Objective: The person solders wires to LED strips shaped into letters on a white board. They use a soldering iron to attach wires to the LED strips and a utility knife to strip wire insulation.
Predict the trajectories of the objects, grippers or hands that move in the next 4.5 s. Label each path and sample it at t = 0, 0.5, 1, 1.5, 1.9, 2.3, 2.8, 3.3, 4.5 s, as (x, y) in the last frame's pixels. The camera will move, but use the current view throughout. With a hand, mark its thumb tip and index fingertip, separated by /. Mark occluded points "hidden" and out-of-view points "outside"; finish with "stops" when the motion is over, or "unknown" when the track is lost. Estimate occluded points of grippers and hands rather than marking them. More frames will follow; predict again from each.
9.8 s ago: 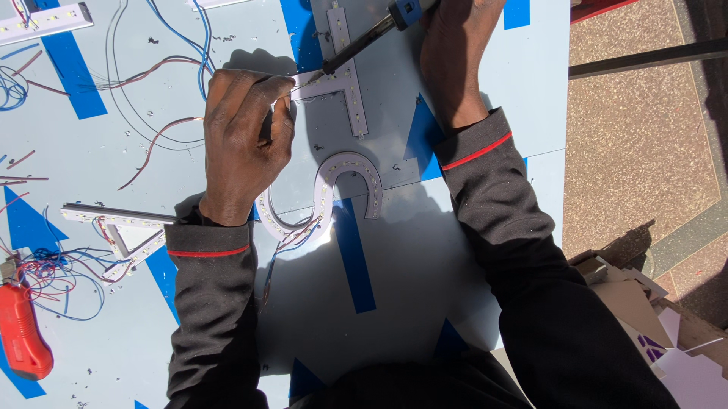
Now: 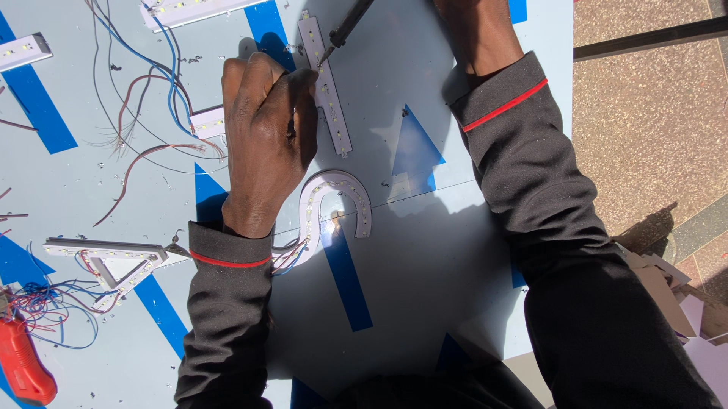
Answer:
blue-handled soldering iron: hidden hidden outside (386, 54) stops
tangle of red and blue wires: (48, 307) (48, 307) (48, 307) (48, 307) (48, 307) (77, 329) (133, 371) (142, 340) (205, 319)
single red wire: hidden hidden hidden hidden hidden hidden outside (122, 398) outside
short piece of solder wire: (314, 73) (289, 101) (239, 211) (197, 275) (166, 322) (166, 322) hidden hidden hidden
left hand: (317, 93)/(313, 78) (304, 93)/(308, 86) (229, 235)/(242, 229) (245, 258)/(255, 234) (24, 338)/(21, 328) outside outside outside/(102, 392) outside

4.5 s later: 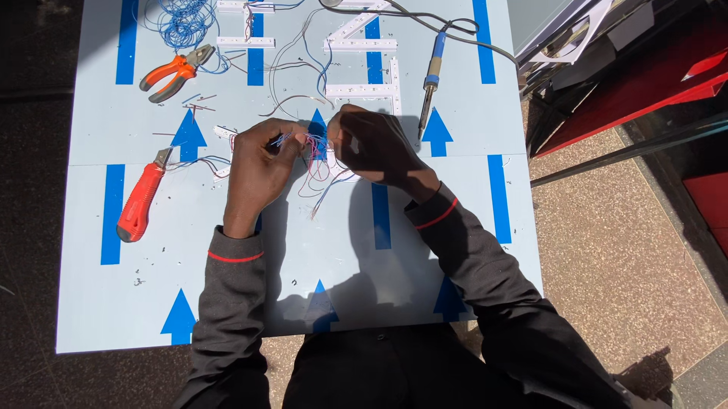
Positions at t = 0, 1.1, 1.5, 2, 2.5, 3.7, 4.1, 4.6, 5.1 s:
tangle of red and blue wires: (316, 157) (250, 140) (221, 136) (295, 178) stops
single red wire: (318, 141) (327, 128) (327, 130) (364, 180) (433, 194) (492, 155) (492, 128) (438, 70) (432, 59)
left hand: (296, 137)/(304, 134) (214, 129)/(219, 124) (138, 133)/(116, 122) (340, 171)/(338, 131) (401, 200)/(390, 192) (496, 165)/(492, 164) (503, 134)/(498, 134) (456, 99)/(454, 99) (436, 71)/(432, 74)
right hand: (329, 146)/(330, 146) (412, 135)/(412, 128) (453, 141)/(457, 144) (397, 166)/(395, 167) (471, 193)/(467, 198) (505, 155)/(504, 160) (499, 125)/(502, 124) (439, 40)/(439, 40) (446, 50)/(434, 52)

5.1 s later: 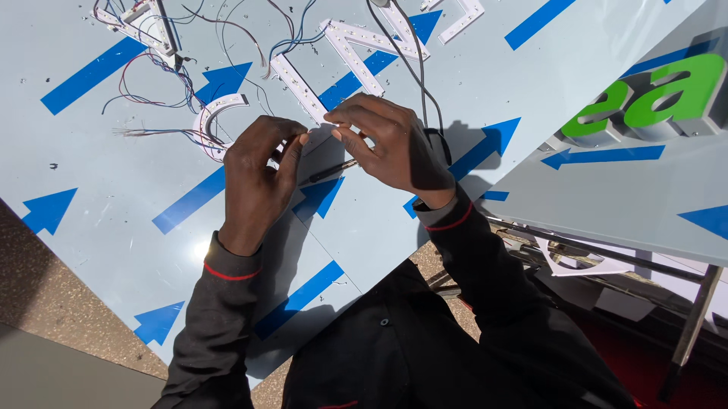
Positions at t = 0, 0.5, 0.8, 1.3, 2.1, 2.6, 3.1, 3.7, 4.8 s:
blue-handled soldering iron: (341, 168) (365, 156) (412, 178) (443, 90) (415, 91) (414, 92) (414, 92) (417, 93) (410, 124)
single red wire: (316, 127) (275, 111) (252, 101) (255, 111) (265, 129) (269, 128) (271, 131) (271, 133) (264, 126)
right hand: (337, 136)/(331, 126) (399, 168)/(396, 142) (415, 145)/(421, 148) (472, 88)/(487, 73) (440, 90)/(456, 79) (441, 88)/(454, 81) (442, 89)/(455, 83) (443, 92)/(458, 86) (416, 101)/(420, 69)

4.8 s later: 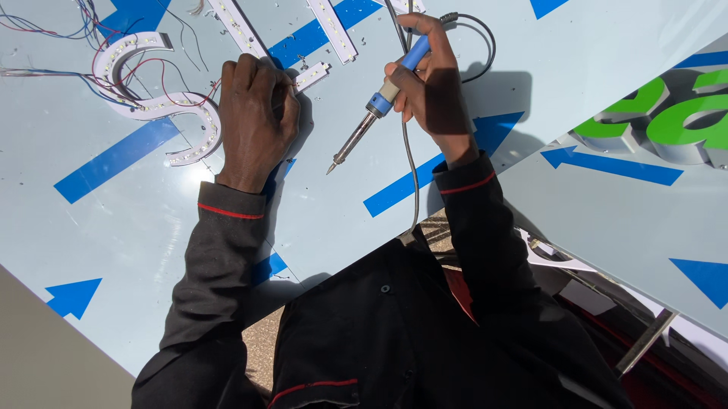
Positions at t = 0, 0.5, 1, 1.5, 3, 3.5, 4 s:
blue-handled soldering iron: (380, 105) (386, 103) (385, 103) (386, 90) stops
red utility knife: hidden hidden hidden hidden (265, 66) (325, 154) (258, 146)
single red wire: (182, 85) (180, 89) (173, 81) hidden (225, 66) (265, 75) (256, 61)
left hand: (291, 94)/(285, 90) (292, 89)/(283, 85) (290, 94)/(284, 87) (220, 65)/(193, 39) (223, 94)/(222, 69) (239, 71)/(249, 71) (231, 61)/(242, 52)
right hand: (393, 73)/(404, 28) (391, 74)/(404, 26) (382, 72)/(384, 31) (272, 105)/(250, 84) (256, 71)/(242, 31) (317, 154)/(321, 96) (249, 147)/(270, 106)

